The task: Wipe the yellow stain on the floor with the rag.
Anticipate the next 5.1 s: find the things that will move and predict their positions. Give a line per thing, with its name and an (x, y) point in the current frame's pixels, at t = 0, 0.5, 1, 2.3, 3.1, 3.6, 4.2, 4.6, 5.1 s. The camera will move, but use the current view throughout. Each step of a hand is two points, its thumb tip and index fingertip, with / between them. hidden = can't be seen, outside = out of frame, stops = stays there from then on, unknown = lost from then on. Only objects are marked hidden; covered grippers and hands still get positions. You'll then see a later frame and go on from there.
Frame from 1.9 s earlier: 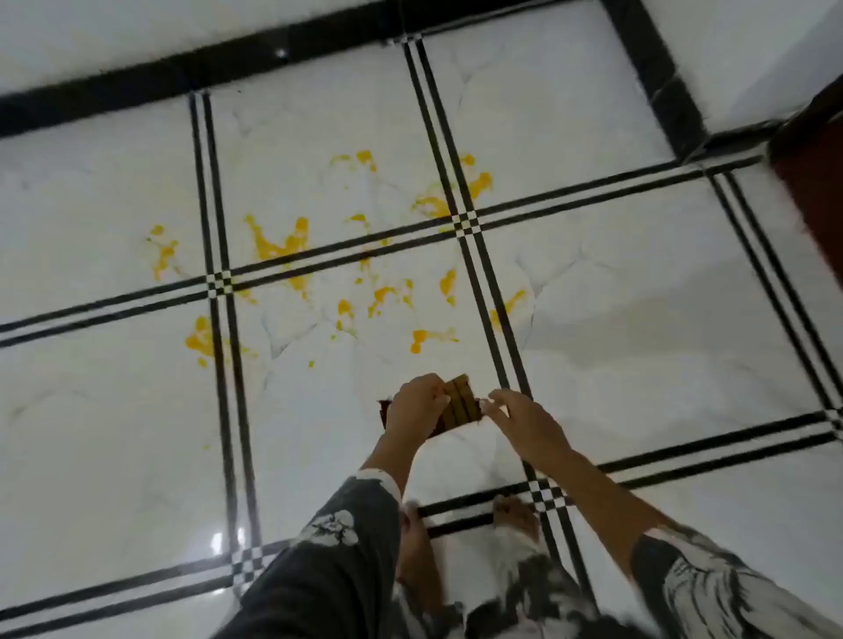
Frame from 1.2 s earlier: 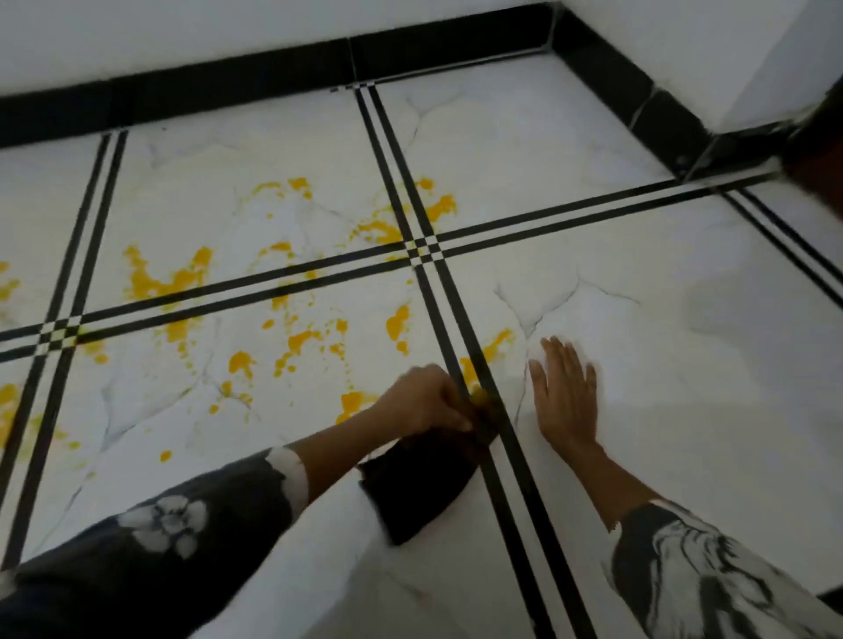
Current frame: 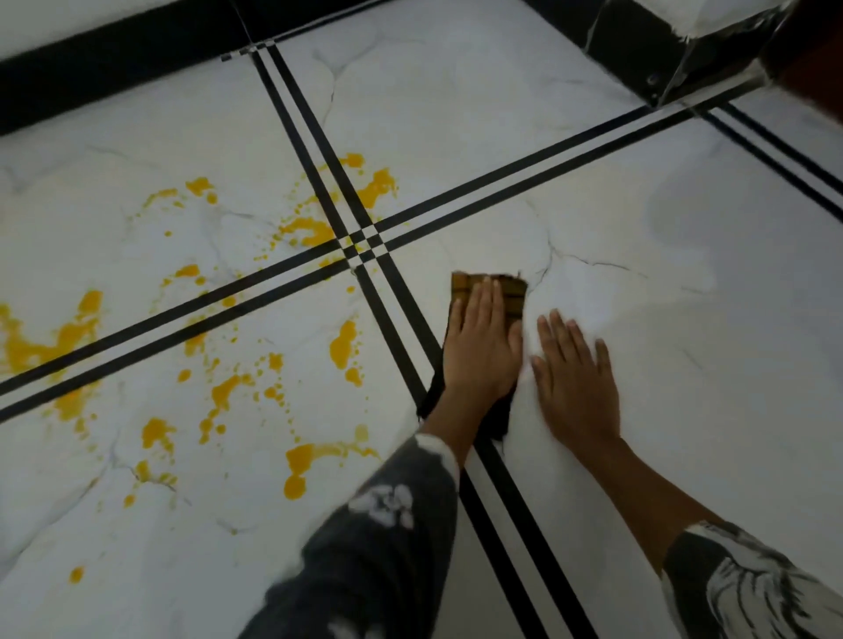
brown and black checked rag: (479, 356) (361, 362) (228, 443) (235, 512) (221, 499) (299, 412) (355, 367) (339, 327) (342, 320)
left hand: (518, 323)/(497, 286) (387, 323)/(361, 292) (246, 399)/(217, 367) (254, 459)/(219, 431) (225, 453)/(179, 454) (301, 368)/(252, 358) (382, 323)/(346, 298) (352, 286)/(310, 269) (367, 280)/(334, 259)
right hand: (538, 358)/(547, 323) (480, 352)/(494, 311) (361, 386)/(371, 348) (313, 405)/(316, 357) (348, 359)/(363, 319) (439, 302)/(454, 266) (454, 260)/(467, 225) stops

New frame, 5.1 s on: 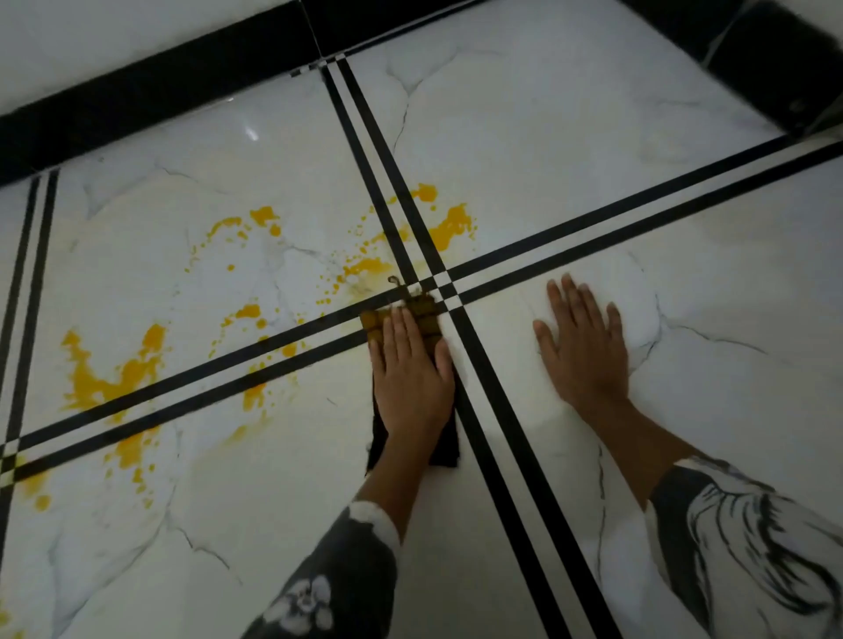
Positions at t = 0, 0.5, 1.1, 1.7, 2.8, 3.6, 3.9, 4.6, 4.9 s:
brown and black checked rag: (410, 382) (428, 379) (444, 368) (418, 403) (424, 400) (419, 378) (420, 351) (381, 268) (363, 261)
left hand: (441, 341)/(404, 310) (459, 336)/(422, 305) (493, 344)/(475, 296) (463, 368)/(426, 324) (370, 362)/(364, 315) (365, 360)/(363, 316) (362, 338)/(356, 302) (308, 261)/(297, 237) (308, 260)/(295, 237)
right hand: (539, 321)/(559, 282) (543, 322)/(559, 282) (543, 320)/(558, 281) (541, 330)/(560, 289) (403, 373)/(415, 350) (391, 353)/(417, 323) (397, 327)/(417, 310) (360, 255)/(364, 229) (347, 247)/(352, 231)

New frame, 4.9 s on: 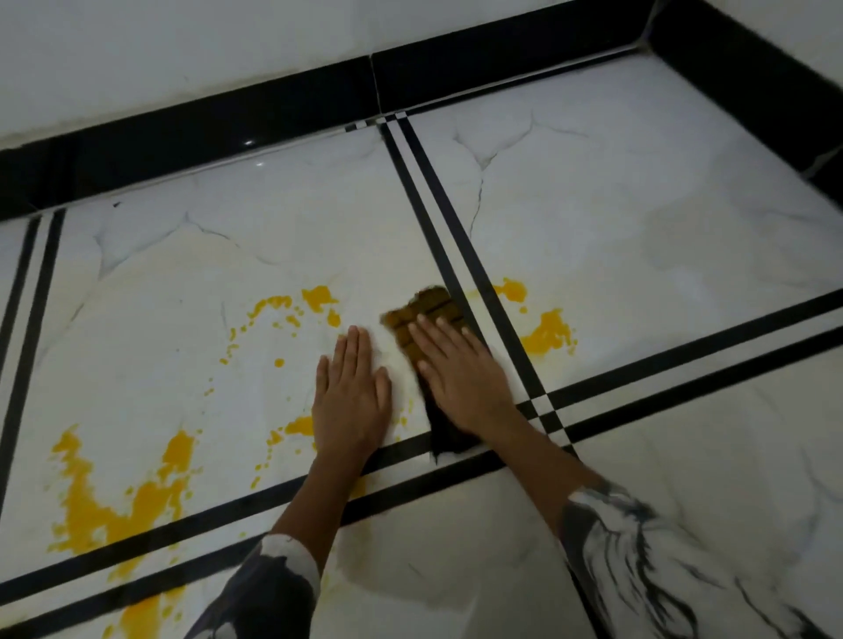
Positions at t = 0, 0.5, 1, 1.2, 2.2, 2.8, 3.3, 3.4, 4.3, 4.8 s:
brown and black checked rag: (441, 369) (494, 321) (469, 335) (568, 309) (495, 393) (465, 294) (592, 296) (594, 317) (371, 409) (383, 472)
left hand: (381, 368)/(358, 331) (433, 305)/(419, 269) (435, 303)/(422, 270) (433, 304)/(420, 271) (435, 302)/(421, 271) (432, 300)/(418, 268) (435, 302)/(419, 270) (433, 302)/(418, 272) (401, 385)/(381, 344) (423, 457)/(398, 414)
right hand: (427, 355)/(425, 327) (471, 301)/(474, 269) (446, 317)/(451, 291) (551, 287)/(570, 261) (464, 375)/(465, 343) (443, 280)/(447, 253) (574, 279)/(591, 251) (576, 300)/(593, 272) (483, 374)/(491, 348) (481, 385)/(490, 349)

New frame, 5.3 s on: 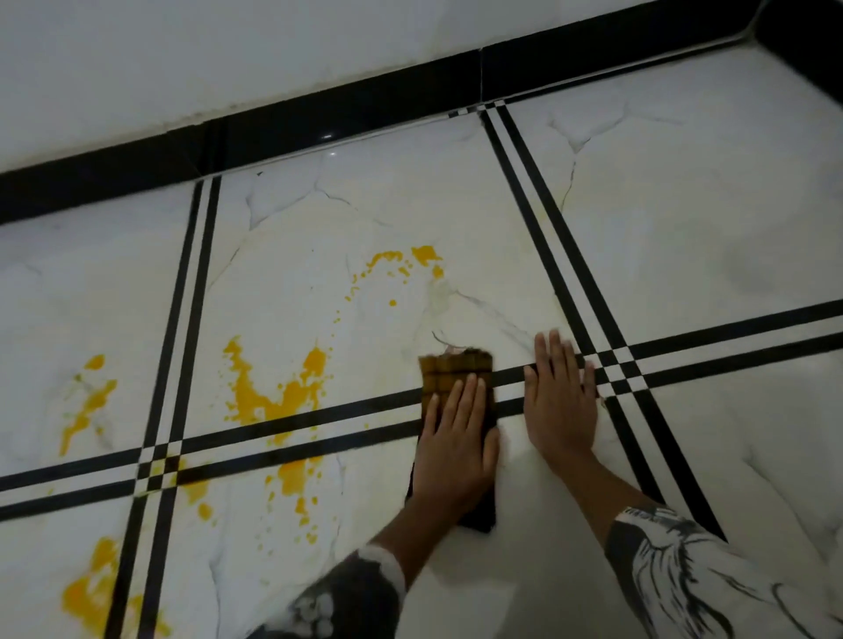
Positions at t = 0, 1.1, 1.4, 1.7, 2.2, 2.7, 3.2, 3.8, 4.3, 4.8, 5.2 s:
brown and black checked rag: (456, 439) (421, 297) (405, 258) (450, 257) (505, 249) (508, 250) (458, 270) (372, 271) (333, 305) (337, 394) (324, 439)
left hand: (494, 427)/(480, 386) (449, 282)/(427, 268) (425, 239)/(403, 221) (479, 241)/(461, 218) (530, 231)/(504, 209) (533, 228)/(505, 207) (483, 253)/(455, 236) (393, 257)/(373, 237) (352, 287)/(328, 268) (362, 375)/(339, 345) (346, 415)/(325, 388)
right hand: (531, 370)/(545, 342) (507, 255)/(512, 233) (506, 256)/(511, 233) (505, 251)/(511, 228) (614, 250)/(626, 225) (614, 249)/(623, 225) (609, 250)/(622, 230) (444, 286)/(452, 264) (444, 281)/(452, 256) (449, 367)/(464, 336) (439, 398)/(456, 365)

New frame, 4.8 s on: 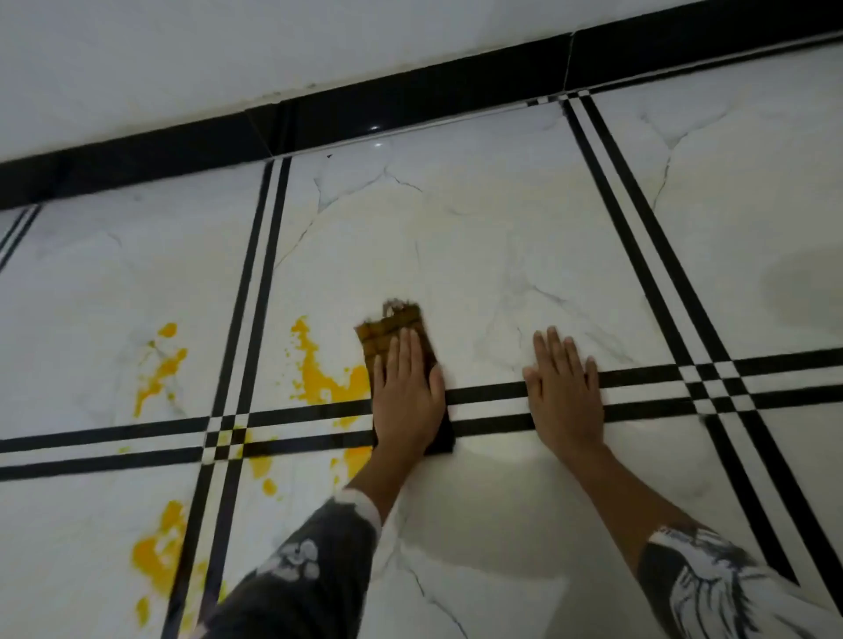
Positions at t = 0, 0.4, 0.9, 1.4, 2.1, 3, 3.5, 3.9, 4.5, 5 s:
brown and black checked rag: (404, 382) (389, 427) (414, 475) (406, 468) (334, 420) (395, 524) (362, 515) (474, 498) (668, 476) (646, 480)
left hand: (433, 365)/(407, 332) (415, 405)/(391, 375) (450, 452)/(429, 416) (442, 448)/(425, 410) (357, 391)/(325, 371) (434, 500)/(411, 454) (398, 503)/(379, 448) (546, 508)/(498, 432) (643, 425)/(684, 446) (661, 547)/(636, 464)
right hand: (528, 365)/(541, 334) (513, 397)/(531, 363) (498, 401)/(519, 366) (471, 414)/(485, 382) (413, 367)/(419, 334) (433, 397)/(441, 372) (468, 446)/(472, 411) (558, 430)/(568, 392) (786, 416)/(815, 381) (687, 452)/(694, 400)

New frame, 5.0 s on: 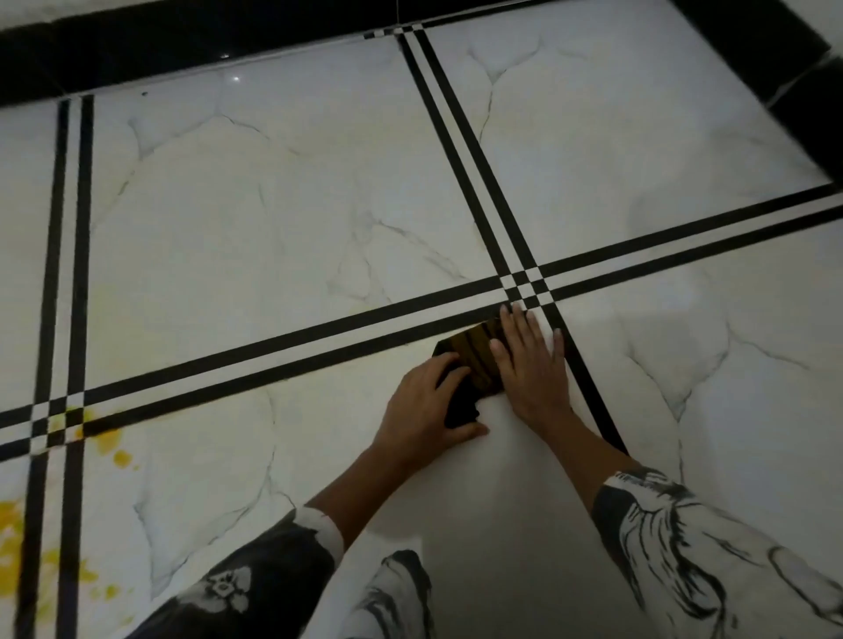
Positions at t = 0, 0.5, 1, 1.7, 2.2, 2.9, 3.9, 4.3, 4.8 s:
brown and black checked rag: (474, 369) (452, 368) (426, 368) (318, 325) (379, 252) (524, 83) hidden hidden hidden
left hand: (485, 416)/(468, 359) (377, 357)/(391, 342) (456, 369)/(452, 323) (335, 299)/(294, 280) (422, 253)/(387, 214) outside/(528, 87) unknown
right hand: (496, 338)/(510, 300) (498, 344)/(509, 308) (516, 338)/(525, 303) (458, 332)/(477, 303) (479, 308)/(493, 283) outside/(601, 117) unknown

